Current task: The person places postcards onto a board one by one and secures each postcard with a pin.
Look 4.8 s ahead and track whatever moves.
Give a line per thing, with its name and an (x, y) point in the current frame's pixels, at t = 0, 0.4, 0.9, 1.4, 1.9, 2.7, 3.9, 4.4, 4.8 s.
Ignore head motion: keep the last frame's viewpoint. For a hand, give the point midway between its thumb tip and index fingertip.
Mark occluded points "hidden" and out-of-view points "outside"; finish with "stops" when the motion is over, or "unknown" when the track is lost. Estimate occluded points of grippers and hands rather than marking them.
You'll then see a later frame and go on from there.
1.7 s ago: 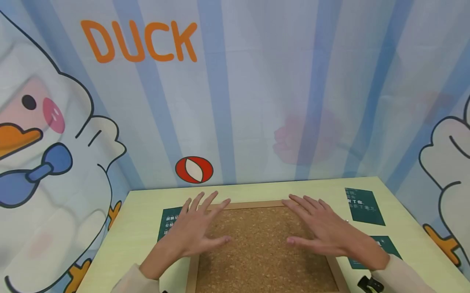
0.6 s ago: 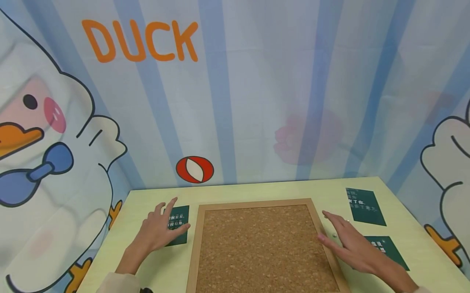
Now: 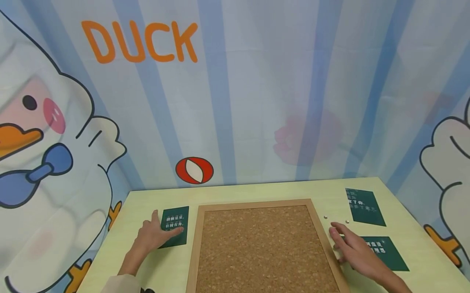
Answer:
dark green postcard with three lines of white text: (174, 225) (174, 225) (174, 225) (173, 229) (172, 230) (170, 225) (189, 219) (203, 223) (212, 226)
left hand: (173, 214) (174, 219) (175, 221) (173, 222) (173, 219) (175, 216) (192, 212) (204, 214) (213, 217)
right hand: (320, 219) (322, 223) (319, 230) (319, 233) (318, 233) (320, 236) stops

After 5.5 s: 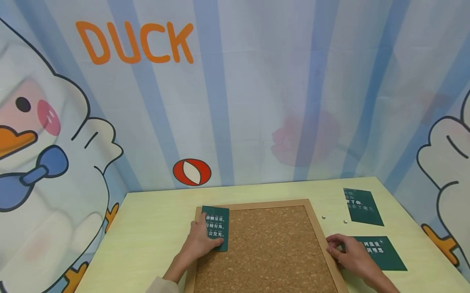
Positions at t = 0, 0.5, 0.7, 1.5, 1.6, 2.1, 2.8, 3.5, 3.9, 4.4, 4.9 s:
left hand: (215, 219) (217, 222) (218, 223) (219, 227) stops

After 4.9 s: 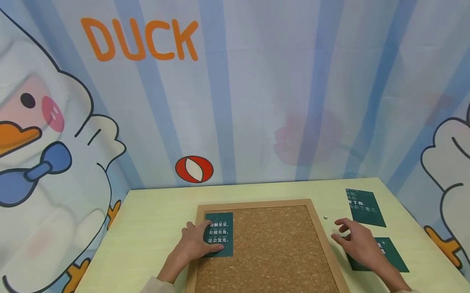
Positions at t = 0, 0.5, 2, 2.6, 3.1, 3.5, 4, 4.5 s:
right hand: (324, 223) (323, 217) (324, 229) (324, 226) (315, 217) (298, 208) (274, 199) (248, 199)

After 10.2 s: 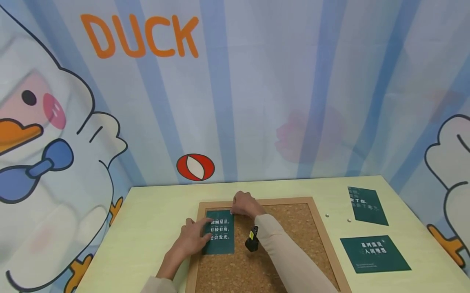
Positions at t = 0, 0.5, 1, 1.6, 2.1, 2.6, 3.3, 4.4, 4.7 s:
right hand: (235, 205) (233, 205) (248, 195) (280, 185) (317, 185) (344, 192) (362, 206) (365, 209) (368, 207)

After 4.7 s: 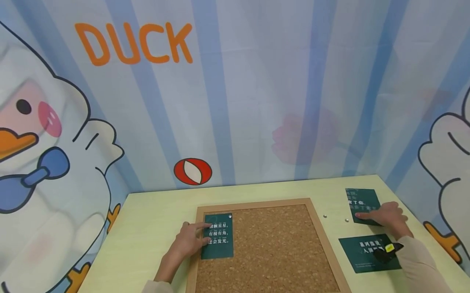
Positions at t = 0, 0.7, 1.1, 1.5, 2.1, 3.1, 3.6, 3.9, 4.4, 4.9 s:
dark green postcard with white and faded gray text: (364, 207) (370, 206) (370, 203) (357, 197) (327, 197) (272, 222) (262, 228) (258, 229) (256, 231) (254, 231)
right hand: (365, 207) (364, 201) (364, 198) (350, 191) (321, 191) (270, 214) (260, 219) (257, 220) (254, 225) (253, 225)

